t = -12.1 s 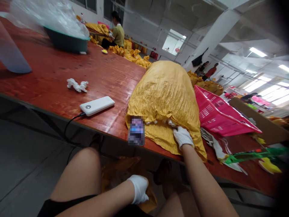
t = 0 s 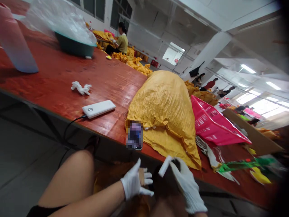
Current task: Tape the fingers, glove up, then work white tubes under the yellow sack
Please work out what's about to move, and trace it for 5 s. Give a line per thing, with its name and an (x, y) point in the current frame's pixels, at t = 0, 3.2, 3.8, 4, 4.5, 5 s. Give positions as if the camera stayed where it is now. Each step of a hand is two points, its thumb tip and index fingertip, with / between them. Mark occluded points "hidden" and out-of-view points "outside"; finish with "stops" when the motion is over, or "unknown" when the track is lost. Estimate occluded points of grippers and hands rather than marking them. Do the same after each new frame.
small white tube: hidden (154, 128) (154, 128) (154, 128) (157, 131) (159, 136)
right hand: (170, 161)/(170, 157) (158, 181)/(157, 175) (148, 176)/(145, 171) (146, 171)/(145, 167) (156, 130)/(157, 128) (161, 140)/(158, 140)

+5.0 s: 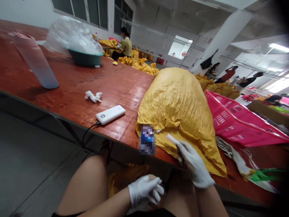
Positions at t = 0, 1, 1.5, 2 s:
small white tube: (173, 140) (173, 216) hidden hidden
left hand: (160, 181)/(163, 187) outside unknown
right hand: (176, 145)/(171, 144) (168, 210)/(165, 204) (181, 195)/(173, 187) (168, 155)/(166, 149)

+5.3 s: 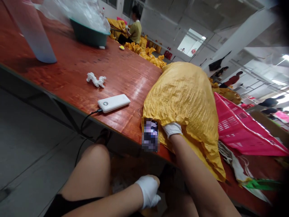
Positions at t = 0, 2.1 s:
right hand: (161, 124)/(164, 125) (177, 128)/(182, 124)

